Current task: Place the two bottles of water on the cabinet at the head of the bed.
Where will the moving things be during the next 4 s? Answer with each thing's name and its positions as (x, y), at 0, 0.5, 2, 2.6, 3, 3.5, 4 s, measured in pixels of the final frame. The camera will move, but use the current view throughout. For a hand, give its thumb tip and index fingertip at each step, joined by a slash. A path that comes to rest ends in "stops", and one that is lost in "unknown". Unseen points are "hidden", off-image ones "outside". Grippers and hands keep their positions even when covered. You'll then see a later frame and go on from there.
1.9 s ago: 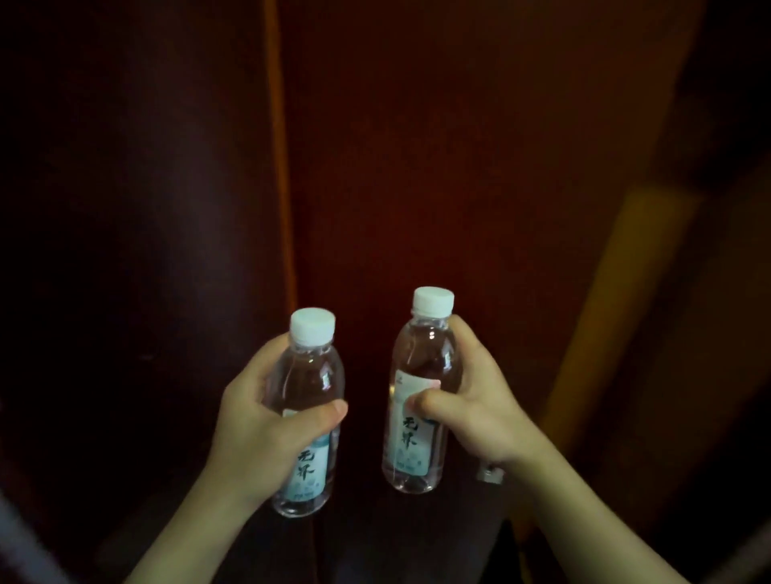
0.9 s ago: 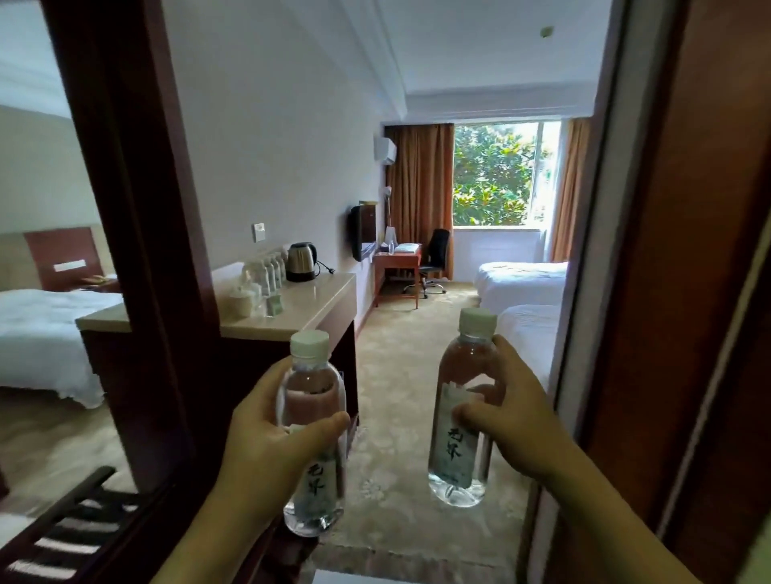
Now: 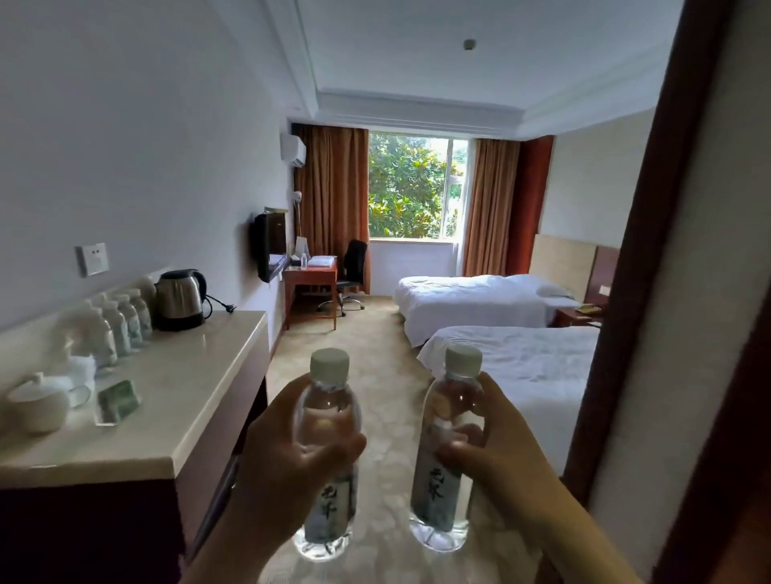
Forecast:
clear water bottle with white cap: (326, 455) (385, 319) (358, 240) (347, 230) (354, 227) (369, 225) (397, 224)
clear water bottle with white cap: (451, 449) (437, 320) (383, 241) (366, 232) (370, 229) (384, 226) (407, 225)
left hand: (366, 446)/(354, 393) (402, 316)/(393, 301) (363, 239)/(360, 234) (352, 229)/(350, 225) (358, 226)/(357, 224) (373, 225)/(372, 222) (400, 224)/(402, 220)
right hand: (435, 451)/(434, 383) (433, 319)/(431, 299) (381, 240)/(381, 235) (365, 232)/(365, 228) (369, 229)/(369, 225) (382, 226)/(383, 222) (405, 225)/(409, 222)

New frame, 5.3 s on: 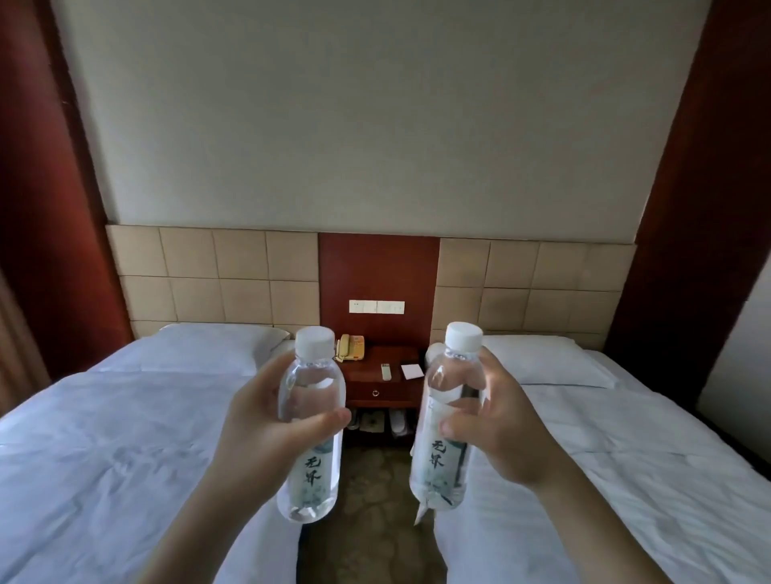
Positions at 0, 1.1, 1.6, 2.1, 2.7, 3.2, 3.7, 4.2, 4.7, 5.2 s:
clear water bottle with white cap: (311, 426) (381, 246) (379, 240) (387, 265) (384, 315) (381, 337) (381, 343) stops
clear water bottle with white cap: (449, 418) (419, 248) (407, 247) (408, 268) (401, 319) (396, 336) (398, 344) stops
left hand: (348, 421)/(338, 366) (391, 243)/(386, 231) (387, 240)/(384, 232) (392, 269)/(391, 260) (390, 318)/(386, 313) (386, 341)/(382, 333) (386, 344)/(381, 345) stops
right hand: (441, 426)/(439, 382) (415, 251)/(415, 236) (406, 252)/(405, 240) (406, 272)/(406, 265) (398, 323)/(398, 316) (395, 342)/(394, 332) (392, 346)/(394, 346) stops

